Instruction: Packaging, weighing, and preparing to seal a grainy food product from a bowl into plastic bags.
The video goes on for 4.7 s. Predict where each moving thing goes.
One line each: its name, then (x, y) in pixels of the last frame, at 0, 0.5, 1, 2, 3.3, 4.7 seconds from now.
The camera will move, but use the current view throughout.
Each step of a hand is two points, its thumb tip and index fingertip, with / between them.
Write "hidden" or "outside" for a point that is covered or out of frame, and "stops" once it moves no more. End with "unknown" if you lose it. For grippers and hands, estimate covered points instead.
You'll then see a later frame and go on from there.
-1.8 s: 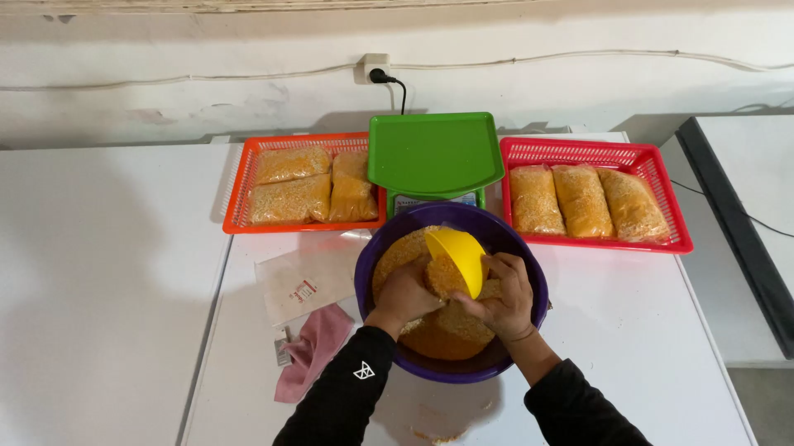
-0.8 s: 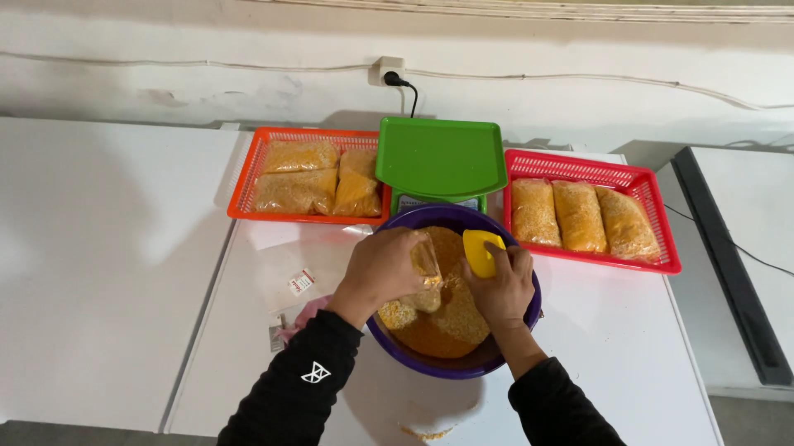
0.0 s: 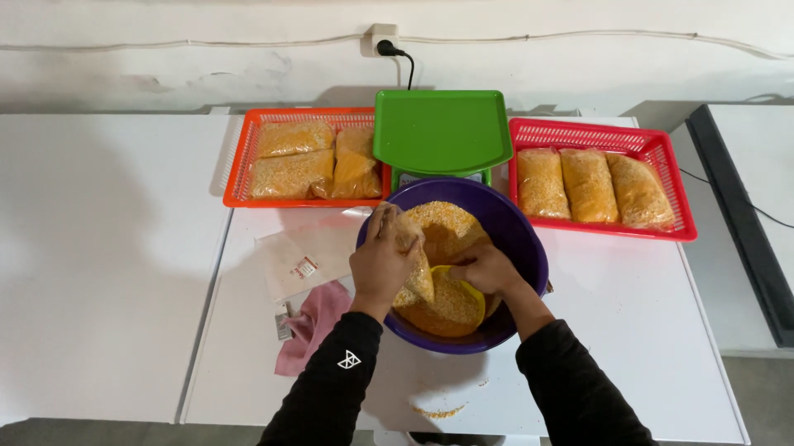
small yellow plastic bowl: (454, 295) (453, 284) (464, 233) (483, 214) (466, 225) (463, 229)
open clear plastic bag of grain: (409, 258) (408, 248) (416, 231) (433, 277) (432, 281) (432, 284)
left hand: (418, 240)/(393, 208) (407, 247)/(382, 216) (439, 234)/(414, 182) (438, 274)/(421, 236) (427, 264)/(413, 228) (430, 271)/(423, 229)
right hand: (445, 268)/(453, 263) (481, 269)/(485, 279) (485, 240)/(495, 227) (497, 226)/(514, 218) (466, 248)/(503, 229) (455, 252)/(497, 228)

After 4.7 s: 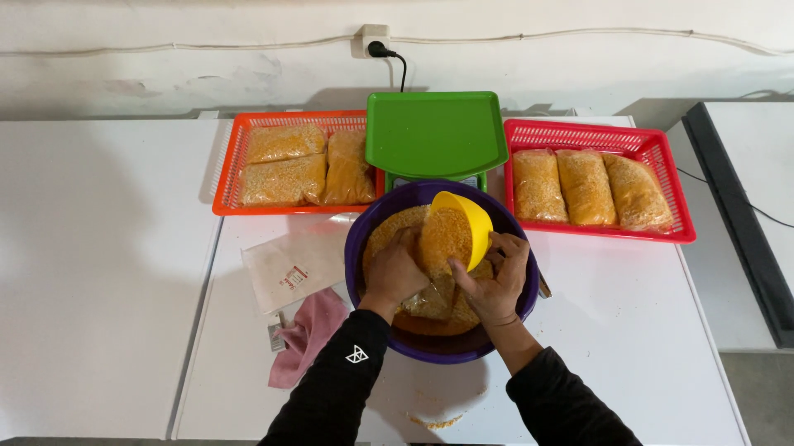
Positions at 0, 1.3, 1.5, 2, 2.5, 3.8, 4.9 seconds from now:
small yellow plastic bowl: (459, 233) (453, 236) (451, 237) (459, 231) (484, 230) (431, 232) (465, 223)
left hand: (426, 275)/(419, 232) (433, 274)/(421, 233) (434, 272)/(419, 232) (434, 275)/(420, 233) (429, 277)/(421, 229) (434, 306)/(426, 262) (422, 270)/(401, 240)
right hand: (451, 258)/(494, 232) (440, 265)/(487, 237) (438, 267)/(483, 239) (439, 259)/(481, 236) (467, 239)/(499, 227) (435, 220)/(440, 223) (502, 219)/(496, 218)

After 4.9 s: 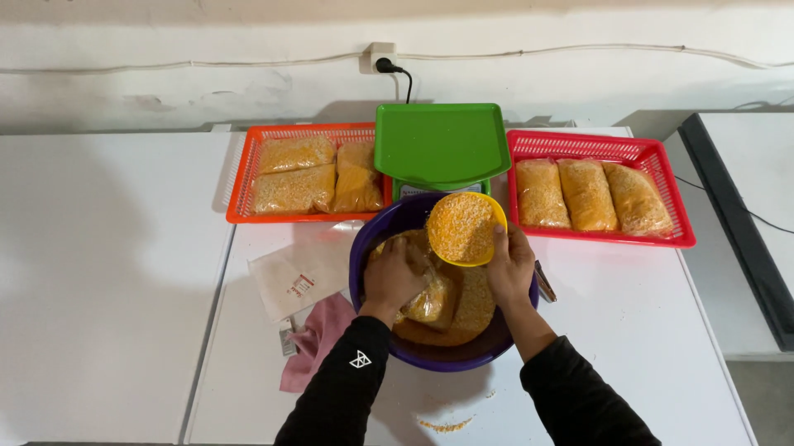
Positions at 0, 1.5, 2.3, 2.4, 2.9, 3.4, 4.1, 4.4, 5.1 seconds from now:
right hand: (502, 226)/(496, 225) (489, 239)/(494, 224) (488, 241)/(496, 227) (487, 240)/(495, 226) (486, 239)/(497, 225) (486, 241)/(496, 226) (482, 243)/(494, 229) stops

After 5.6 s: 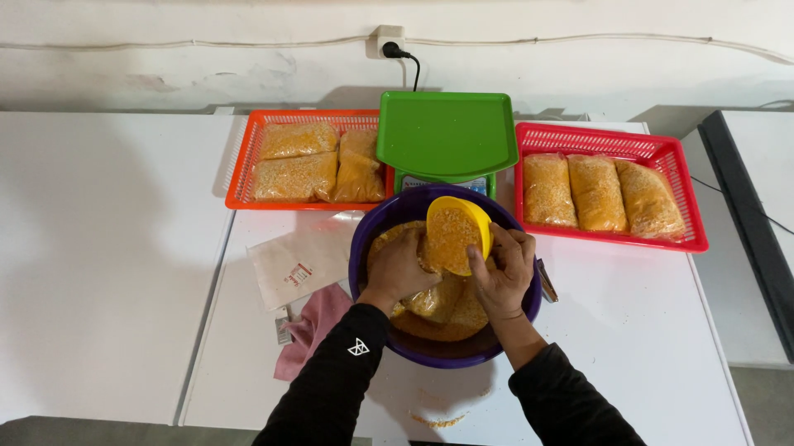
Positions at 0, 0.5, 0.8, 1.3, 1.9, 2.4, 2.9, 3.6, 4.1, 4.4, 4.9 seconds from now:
small yellow plastic bowl: (459, 235) (457, 239) (458, 239) (455, 238) (451, 237) (475, 233) (473, 250) (440, 262) (445, 222) (472, 209) (492, 223)
open clear plastic bag of grain: (432, 287) (430, 291) (431, 291) (431, 291) (431, 288) (426, 275) (434, 273) (426, 259) (408, 259) (422, 262) (434, 263)
left hand: (439, 277)/(422, 237) (438, 277)/(419, 238) (437, 280)/(423, 235) (433, 273)/(420, 236) (437, 268)/(423, 233) (429, 268)/(419, 226) (433, 269)/(437, 225) (429, 271)/(426, 219) (420, 276)/(412, 220) (425, 287)/(418, 237) (434, 271)/(414, 228)
right hand: (470, 244)/(493, 227) (458, 256)/(486, 231) (457, 254)/(485, 230) (452, 257)/(483, 231) (439, 268)/(470, 236) (479, 244)/(504, 225) (461, 258)/(481, 243) (440, 245)/(454, 237) (463, 215)/(471, 212) (497, 205)/(505, 208) (524, 231)/(529, 235)

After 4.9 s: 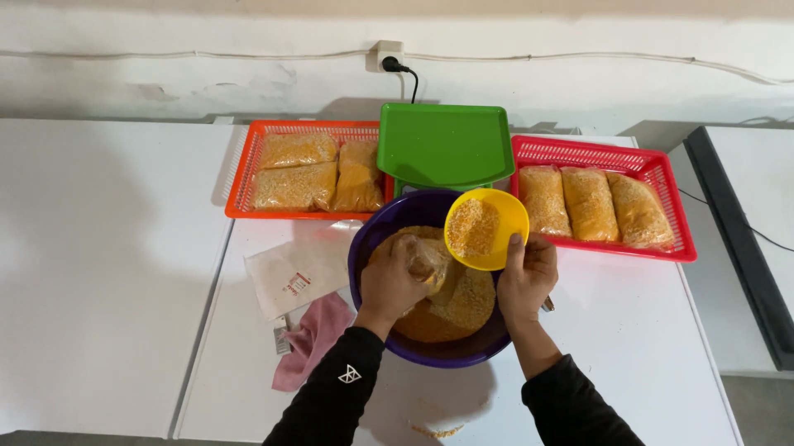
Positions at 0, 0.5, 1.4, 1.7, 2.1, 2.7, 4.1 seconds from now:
small yellow plastic bowl: (486, 229) (460, 238) (448, 243) (448, 242) (446, 243) (443, 243) (482, 228)
open clear plastic bag of grain: (431, 270) (439, 284) (438, 289) (438, 290) (436, 290) (436, 290) (428, 266)
right hand: (517, 236)/(521, 241) (484, 250)/(496, 247) (454, 273)/(487, 252) (450, 274)/(485, 252) (444, 276)/(483, 253) (437, 278)/(478, 255) (494, 238)/(529, 239)

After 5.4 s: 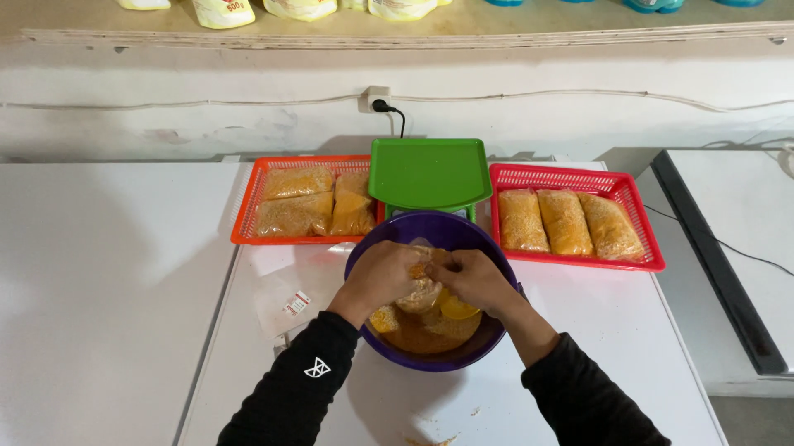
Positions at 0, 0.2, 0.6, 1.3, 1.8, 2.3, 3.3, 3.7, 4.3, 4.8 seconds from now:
open clear plastic bag of grain: (419, 280) (419, 283) (419, 280) (421, 273) (427, 275) (426, 274) (428, 234) (459, 247) (461, 241) (482, 234)
left hand: (418, 288)/(417, 273) (412, 260)/(419, 249) (404, 258)/(397, 233) (407, 243)/(394, 244) (397, 242)/(383, 262) (377, 240)/(369, 263) (443, 298)/(427, 243) (461, 304)/(441, 239) (468, 283)/(438, 222) (446, 298)/(444, 257)
right hand: (433, 273)/(439, 278) (447, 265)/(450, 268) (443, 255)/(456, 264) (452, 261)/(469, 280) (473, 248)/(481, 257) (453, 235)/(446, 229) (449, 304)/(446, 296) (456, 291)/(442, 265) (473, 291)/(460, 273) (468, 297)/(480, 243)

